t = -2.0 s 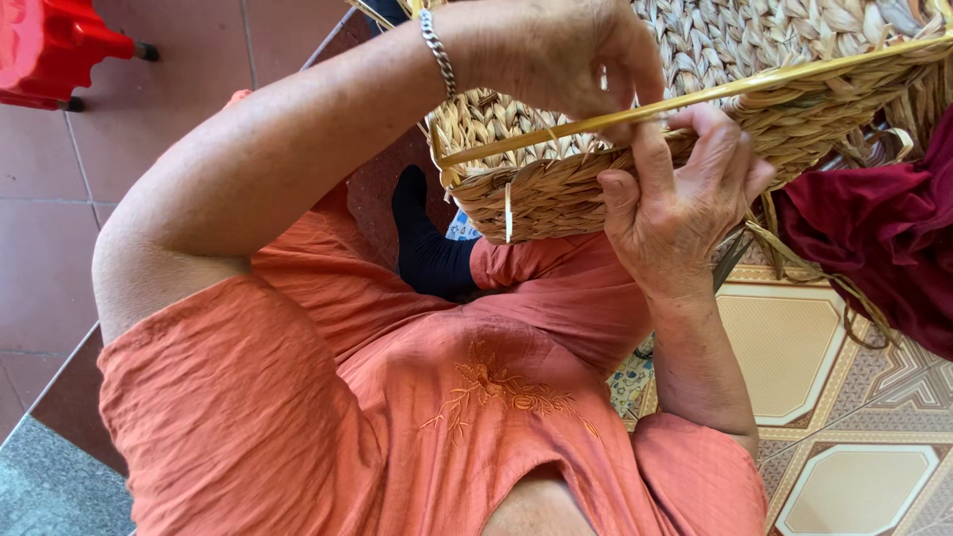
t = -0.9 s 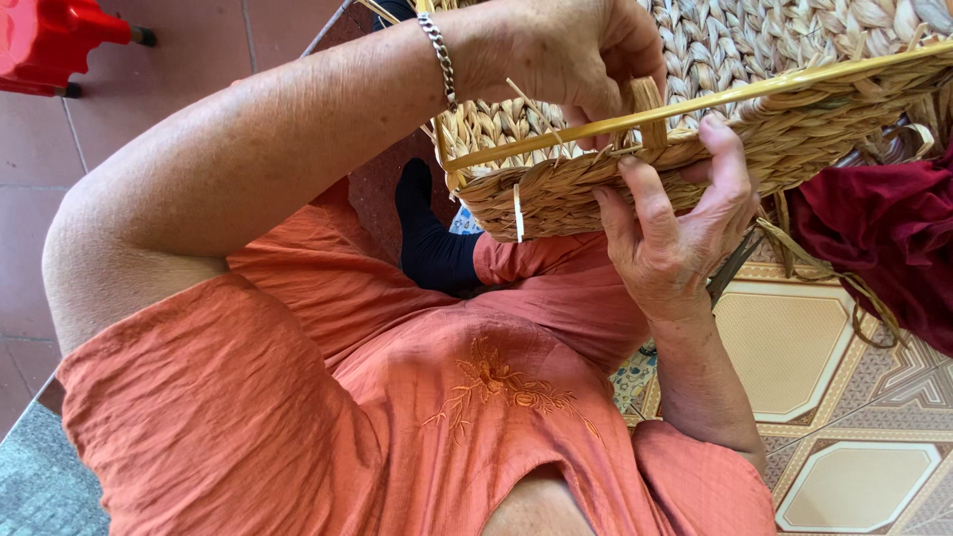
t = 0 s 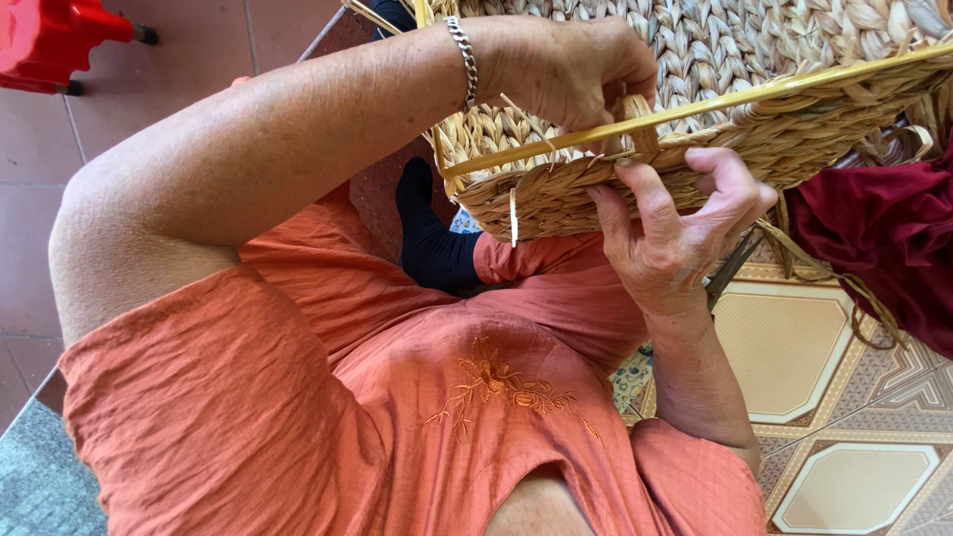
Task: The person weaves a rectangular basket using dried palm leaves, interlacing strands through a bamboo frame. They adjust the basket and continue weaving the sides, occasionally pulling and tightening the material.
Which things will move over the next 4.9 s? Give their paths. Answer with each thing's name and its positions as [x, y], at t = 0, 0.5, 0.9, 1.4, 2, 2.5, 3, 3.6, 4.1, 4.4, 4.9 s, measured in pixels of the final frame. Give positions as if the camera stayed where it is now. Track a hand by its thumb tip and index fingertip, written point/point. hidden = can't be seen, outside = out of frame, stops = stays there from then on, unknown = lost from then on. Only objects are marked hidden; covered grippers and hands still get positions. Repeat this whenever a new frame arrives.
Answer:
woven rectangular basket: [692, 104] [687, 101] [685, 98] [679, 94] [695, 106] [690, 101] [686, 105] [681, 78] [673, 86] [655, 90] [650, 85]
short dried palm leaf strand: [640, 122] [643, 122] [643, 129] [617, 205] [601, 207] [578, 263] [613, 80] [617, 57] [603, 119] [601, 119] [590, 121]
left hand: [618, 166]/[629, 128] [609, 150]/[647, 129] [626, 124]/[637, 108] [617, 69]/[616, 44] [563, 263]/[600, 222] [585, 214]/[599, 169] [624, 48]/[648, 15] [593, 57]/[623, 31] [588, 116]/[595, 103] [594, 131]/[618, 121] [572, 143]/[593, 128]
right hand: [599, 190]/[631, 163] [623, 170]/[647, 168] [632, 172]/[641, 182] [635, 253]/[645, 254] [646, 208]/[655, 185] [629, 179]/[646, 159] [607, 174]/[623, 144] [599, 165]/[641, 126] [575, 184]/[612, 156] [568, 189]/[599, 160] [562, 185]/[596, 154]

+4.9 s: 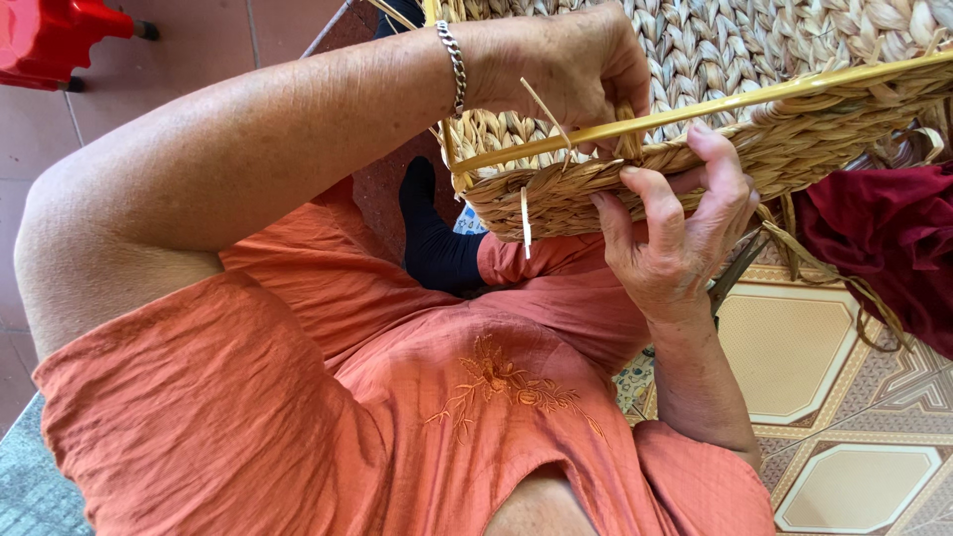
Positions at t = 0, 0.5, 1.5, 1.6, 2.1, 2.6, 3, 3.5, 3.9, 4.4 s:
short dried palm leaf strand: [628, 134] [632, 135] [640, 144] [638, 147] [645, 144] [649, 151] [657, 149] [652, 149] stops
left hand: [610, 154]/[630, 140] [621, 157]/[643, 140] [630, 163]/[643, 154] [633, 161]/[647, 157] [629, 145]/[642, 146] [632, 160]/[643, 160] [645, 147]/[670, 128] [634, 169]/[661, 149] [634, 171]/[653, 158] [615, 165]/[631, 154]
right hand: [599, 194]/[637, 168] [600, 195]/[640, 173] [603, 193]/[643, 173] [603, 194]/[642, 174] [646, 174]/[662, 172] [667, 180]/[663, 197] [664, 190]/[673, 200] [641, 180]/[654, 172] [636, 183]/[645, 178] [635, 172]/[662, 183]

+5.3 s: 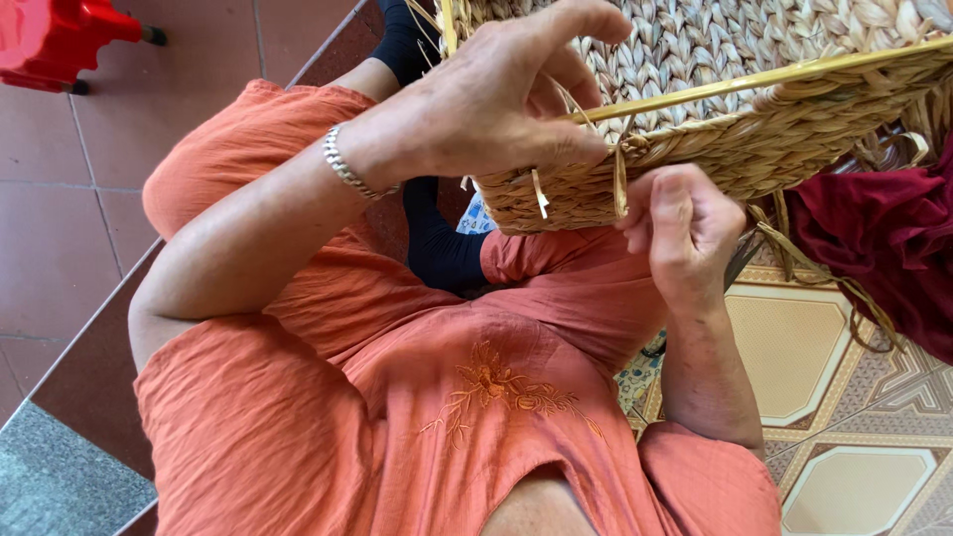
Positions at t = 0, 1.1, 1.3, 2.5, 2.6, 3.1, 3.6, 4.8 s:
woven rectangular basket: [692, 97] [684, 94] [696, 95] [683, 107] [677, 111] [669, 114] [665, 115] [675, 125]
short dried palm leaf strand: [619, 182] [636, 175] [642, 151] [622, 145] [612, 155] [610, 151] [609, 156] [614, 171]
left hand: [597, 146]/[619, 23] [633, 127]/[637, 98] [615, 133]/[650, 85] [610, 137]/[628, 125] [589, 156]/[614, 143] [606, 144]/[626, 129] [597, 152]/[612, 143] [608, 172]/[609, 156]
right hand: [655, 181]/[637, 195] [650, 196]/[645, 210] [659, 184]/[651, 175] [656, 179]/[660, 160] [635, 193]/[633, 176] [616, 187]/[617, 175] [614, 190]/[613, 175] [603, 193]/[636, 192]

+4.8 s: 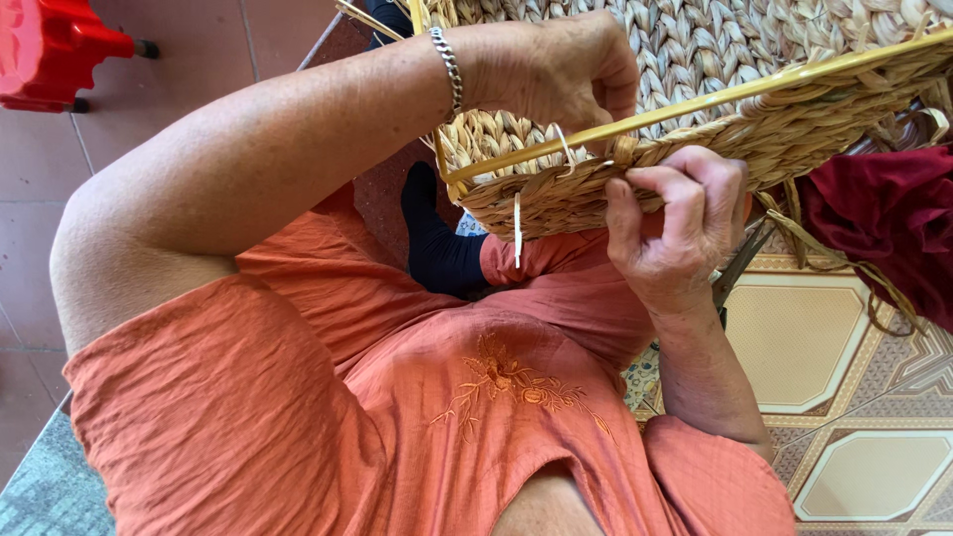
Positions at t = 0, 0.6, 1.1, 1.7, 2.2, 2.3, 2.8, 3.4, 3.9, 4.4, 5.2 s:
woven rectangular basket: [685, 101] [688, 96] [690, 93] [680, 91] [682, 85] [678, 89] [679, 81] [661, 66] outside [597, 32] [575, 31]
short dried palm leaf strand: [624, 152] [634, 166] [656, 146] [658, 140] [653, 131] [652, 134] [646, 130] hidden hidden hidden hidden
left hand: [617, 153]/[618, 137] [655, 94]/[631, 119] [636, 141]/[655, 133] [645, 137]/[642, 134] [638, 129]/[645, 125] [635, 131]/[643, 130] [641, 120]/[626, 123] [367, 65]/[353, 42] [464, 78]/[450, 27] [409, 83]/[417, 82] [408, 121]/[412, 105]
right hand: [613, 175]/[646, 172] [652, 181]/[667, 197] [684, 142]/[703, 162] [649, 160]/[654, 144] [653, 164]/[653, 140] [656, 166]/[657, 140] [650, 170]/[657, 141] [776, 115]/[838, 69] [802, 63]/[848, 26] [786, 104]/[776, 87] outside

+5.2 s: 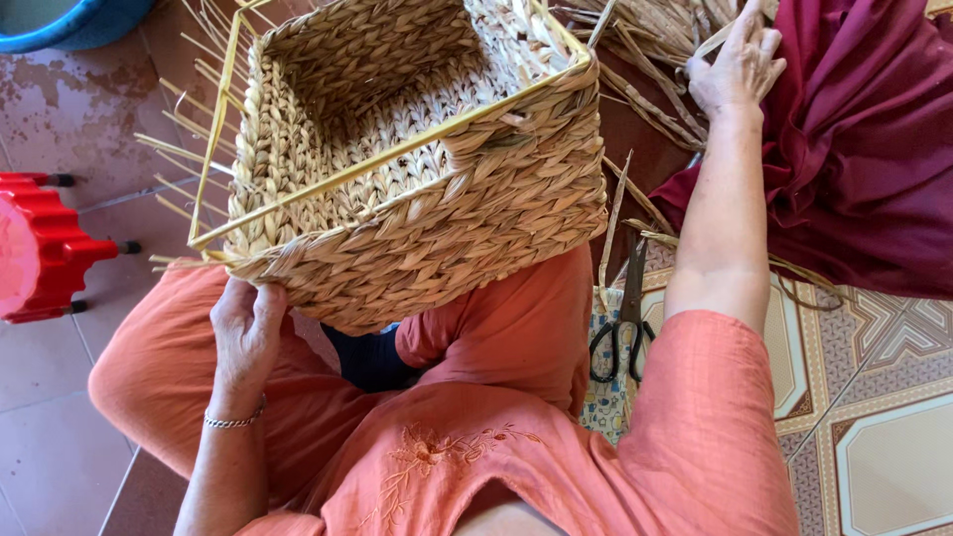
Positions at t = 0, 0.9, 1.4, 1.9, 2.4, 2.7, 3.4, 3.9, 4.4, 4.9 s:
woven rectangular basket: [417, 156] [432, 154] [437, 161] [459, 187] [467, 187] [474, 177] [474, 175] stops
bundle of dried palm leaves: [685, 37] hidden hidden [906, 266] [796, 314] [790, 286] stops
long dried palm leaf strand: hidden hidden hidden hidden hidden hidden hidden [759, 150] [780, 145] [785, 139]
left hand: [270, 278]/[280, 261] [309, 267]/[302, 238] [319, 254]/[315, 221] [340, 247]/[340, 221] [342, 253]/[341, 233] [350, 250]/[347, 223] stops

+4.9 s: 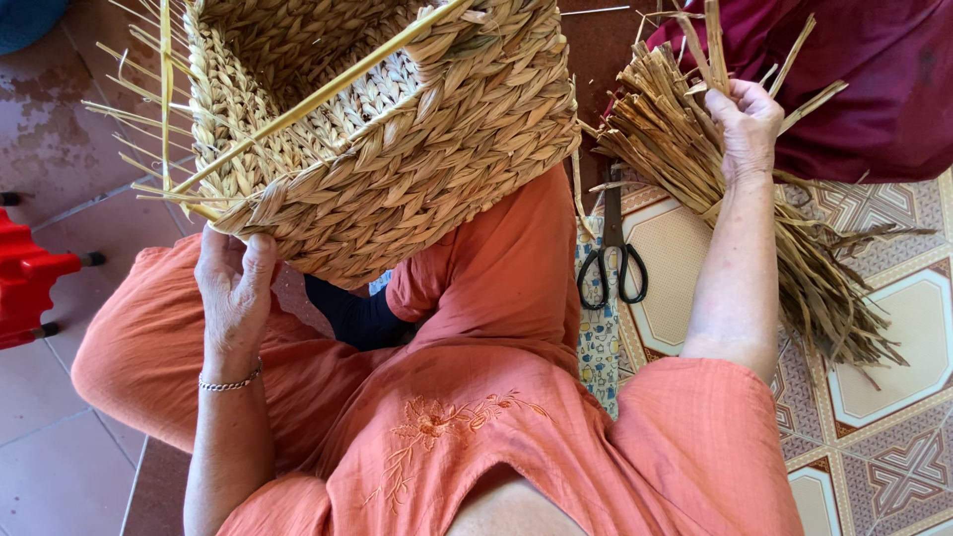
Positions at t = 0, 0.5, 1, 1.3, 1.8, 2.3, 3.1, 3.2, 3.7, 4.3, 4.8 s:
woven rectangular basket: [380, 119] [378, 121] [381, 112] [393, 48] [327, 61] [360, 50] [363, 46] [362, 45] [350, 52] stops
long dried palm leaf strand: [716, 52] [696, 59] [708, 26] outside [447, 43] [361, 58] [327, 72] [328, 78] [357, 77] [343, 68] [298, 139]
left hand: [260, 233]/[252, 203] [261, 234]/[252, 204] [271, 221]/[263, 198] [285, 193]/[263, 169] [290, 190]/[219, 170] [324, 154]/[282, 87] [304, 148]/[241, 98] [303, 144]/[266, 112] [318, 156]/[275, 98] [325, 138]/[302, 126] [263, 236]/[260, 233]
right hand: [711, 77]/[712, 70] [703, 81]/[716, 68] [709, 54]/[720, 45] outside [539, 49]/[521, 32] [408, 43]/[390, 38] [348, 54]/[338, 54] [351, 53]/[342, 53] [418, 50]/[399, 51] [396, 48]/[379, 50] [336, 90]/[372, 66]

